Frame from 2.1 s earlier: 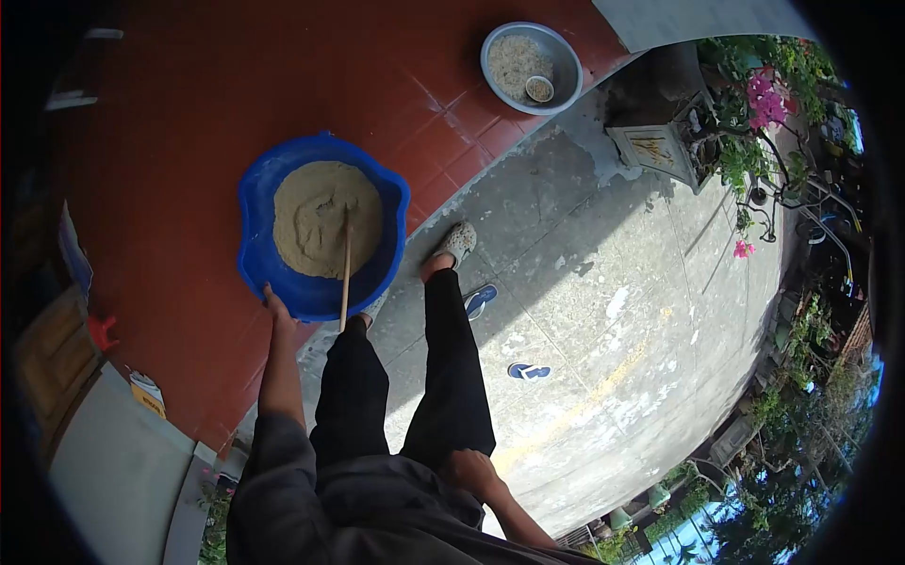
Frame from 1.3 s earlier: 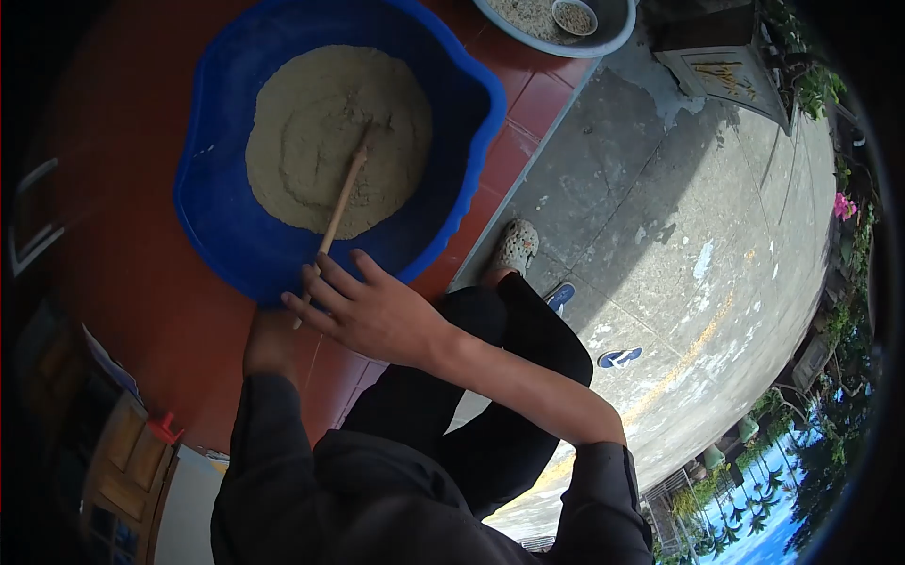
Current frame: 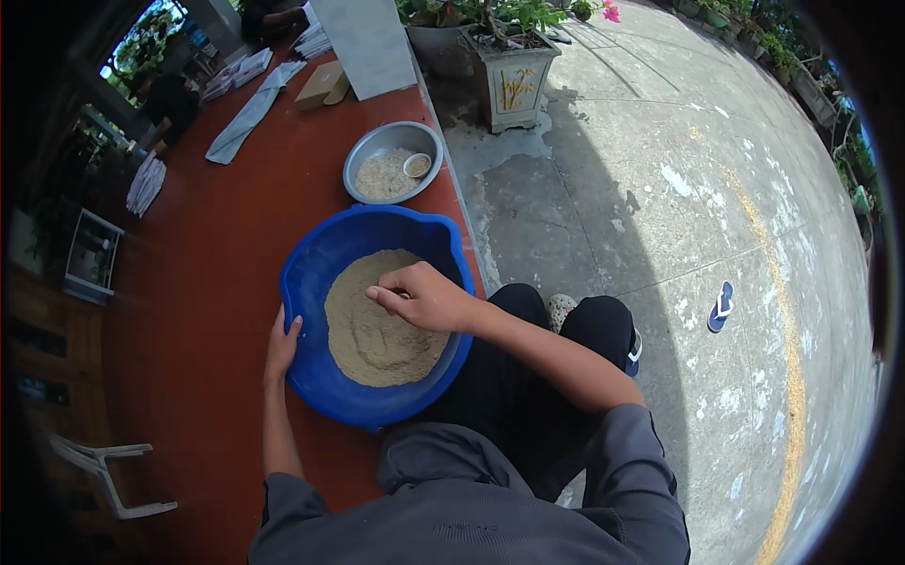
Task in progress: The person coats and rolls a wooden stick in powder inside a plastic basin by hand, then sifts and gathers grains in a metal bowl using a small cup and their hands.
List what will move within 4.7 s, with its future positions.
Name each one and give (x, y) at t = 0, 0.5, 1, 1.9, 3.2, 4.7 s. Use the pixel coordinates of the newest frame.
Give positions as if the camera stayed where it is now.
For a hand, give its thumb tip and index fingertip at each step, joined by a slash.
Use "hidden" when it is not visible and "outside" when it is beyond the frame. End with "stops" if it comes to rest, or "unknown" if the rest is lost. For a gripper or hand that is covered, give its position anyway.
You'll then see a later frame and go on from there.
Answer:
wooden stick: (392, 297) (433, 259) (398, 306) hidden (426, 316) hidden
left hand: (298, 315)/(290, 297) (402, 277)/(400, 250) (414, 309)/(407, 320) (415, 320)/(416, 312) (448, 315)/(442, 306) (430, 287)/(434, 293)
right hand: (370, 289)/(396, 305) (418, 206)/(428, 247) (389, 255)/(400, 293) (372, 300)/(392, 326) (379, 318)/(401, 319) (384, 282)/(377, 282)

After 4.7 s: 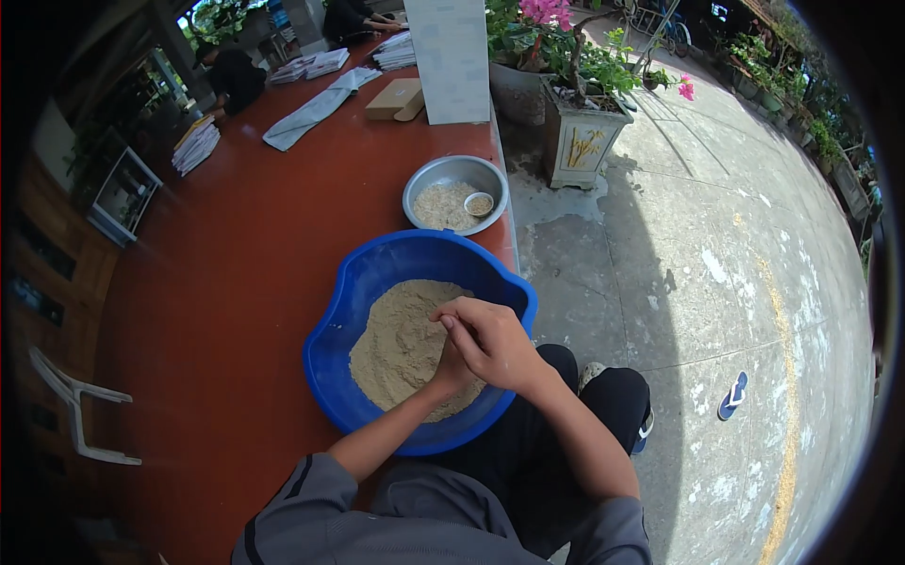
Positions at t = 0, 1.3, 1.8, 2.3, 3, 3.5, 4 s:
wooden stick: hidden (431, 366) hidden hidden (449, 351) (475, 352) (467, 343)
left hand: (480, 332)/(481, 338) (445, 376)/(451, 381) (458, 350)/(460, 346) (432, 366)/(438, 364) (459, 355)/(460, 366) (491, 354)/(495, 365) (481, 341)/(484, 353)
right hand: (450, 320)/(441, 317) (423, 353)/(424, 349) (412, 390)/(422, 382) (413, 369)/(423, 363) (453, 318)/(453, 312) (473, 305)/(460, 294) (471, 314)/(452, 312)

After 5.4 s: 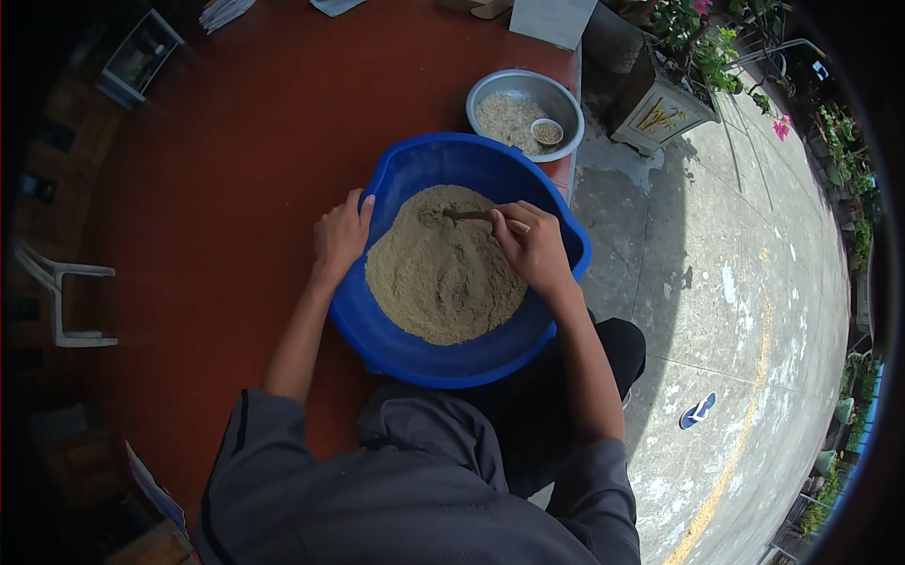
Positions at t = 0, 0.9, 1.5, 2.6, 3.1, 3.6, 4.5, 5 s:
wooden stick: (478, 216) (493, 220) (528, 222) (519, 240) (449, 281) (498, 232) (478, 258) (520, 251)
left hand: (369, 196)/(359, 192) (372, 193)/(361, 191) (373, 193)/(360, 193) (378, 191)/(365, 193) (379, 189)/(367, 191) (380, 190)/(367, 193) (382, 190)/(369, 189) (507, 299)/(522, 253)
right hand: (494, 217)/(496, 217) (515, 217)/(513, 222) (555, 212)/(541, 226) (535, 250)/(531, 254) (475, 284)/(471, 286) (506, 250)/(507, 255) (489, 279)/(489, 277) (514, 288)/(526, 285)

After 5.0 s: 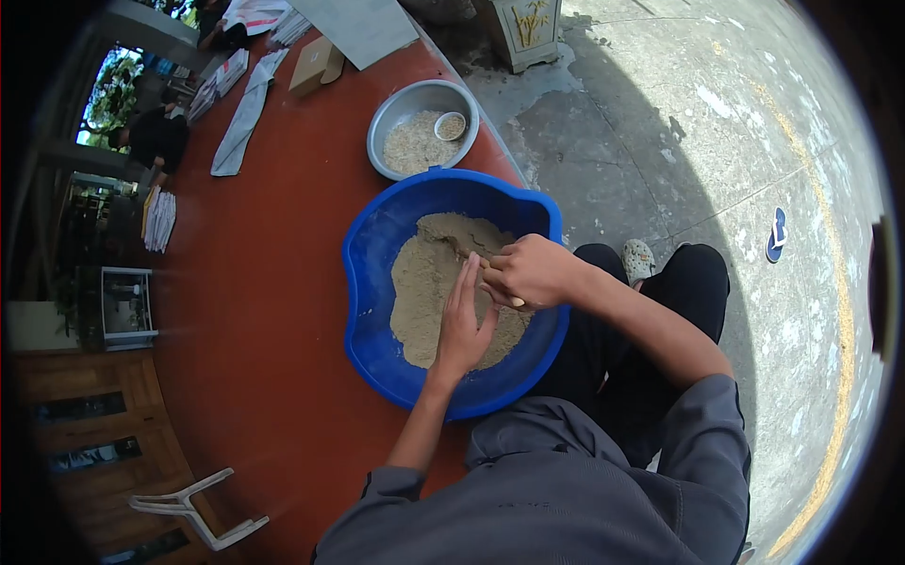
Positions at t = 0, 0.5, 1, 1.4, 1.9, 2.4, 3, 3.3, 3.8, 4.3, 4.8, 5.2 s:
wooden stick: (478, 263) (501, 302) (486, 301) (465, 324) (489, 298) (450, 315) (449, 314) (449, 313) (519, 328) (462, 317) (519, 311) (440, 316)
left hand: (500, 306)/(483, 261) (499, 318)/(500, 308) (496, 303)/(503, 284) (486, 335)/(489, 322) (502, 296)/(504, 280) (456, 312)/(457, 305) (477, 337)/(479, 324) (457, 303)/(458, 293) (532, 330)/(532, 324) (460, 316)/(460, 307) (509, 354)/(510, 339) (452, 311)/(447, 304)
right hand: (496, 296)/(505, 284) (490, 290)/(508, 297) (480, 373)/(478, 358) (465, 331)/(464, 320) (481, 374)/(474, 363) (467, 341)/(468, 333) (461, 345)/(460, 334) (473, 371)/(471, 361) (471, 401)/(451, 392) (494, 353)/(499, 340) (479, 414)/(485, 393) (465, 358)/(464, 343)

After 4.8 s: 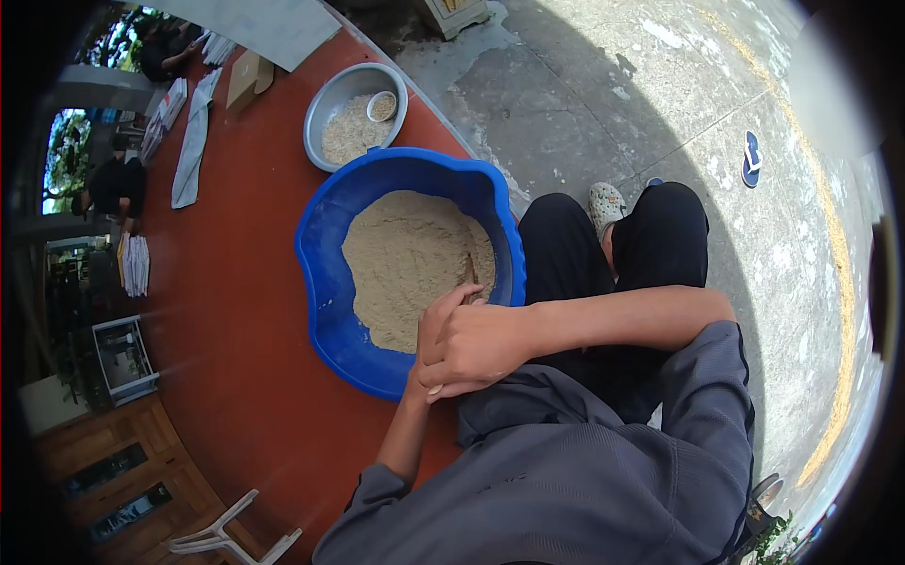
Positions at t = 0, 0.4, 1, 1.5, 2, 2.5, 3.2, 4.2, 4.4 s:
wooden stick: (468, 280) (390, 299) (447, 297) (402, 297) hidden hidden (406, 285) (411, 299) (395, 305)
left hand: (471, 326)/(471, 310) (406, 292)/(401, 286) (471, 289)/(462, 285) (415, 274)/(407, 262) (424, 283)/(424, 282) (420, 272)/(414, 267) (412, 284)/(409, 277) (431, 297)/(422, 295) (408, 288)/(391, 276)
right hand: (439, 396)/(442, 373) (415, 339)/(412, 324) (404, 282)/(411, 270) (427, 348)/(412, 336) (395, 309)/(405, 288) (412, 295)/(407, 279) (418, 286)/(410, 270) (405, 277)/(395, 266) (428, 336)/(406, 328)

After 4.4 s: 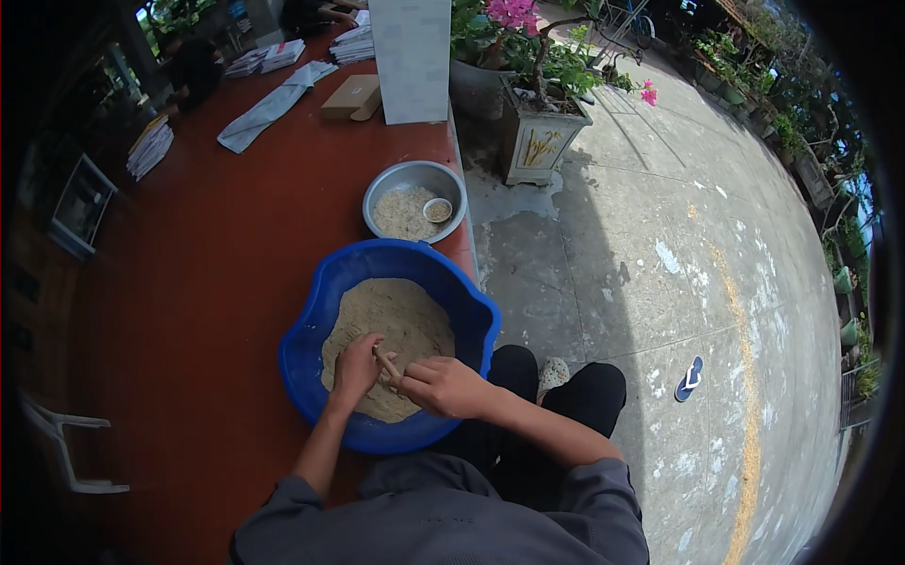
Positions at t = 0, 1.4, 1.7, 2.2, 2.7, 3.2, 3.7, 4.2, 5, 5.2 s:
wooden stick: (385, 363) (412, 341) (416, 370) (375, 363) (414, 361) (382, 352) (405, 361) (395, 381) (382, 366) (410, 378)
left hand: (391, 357)/(383, 341) (433, 333)/(428, 321) (432, 378)/(427, 372) (382, 349)/(381, 339) (431, 380)/(427, 373) (390, 344)/(395, 331) (405, 377)/(400, 371) (406, 377)/(409, 368) (386, 353)/(387, 341) (420, 368)/(424, 355)
right hand: (409, 395)/(398, 381) (389, 408)/(393, 394) (404, 362)/(413, 355) (394, 402)/(395, 393) (405, 361)/(408, 350) (392, 398)/(383, 384) (414, 345)/(413, 336) (394, 393)/(389, 379) (401, 409)/(387, 397) (402, 413)/(395, 400)

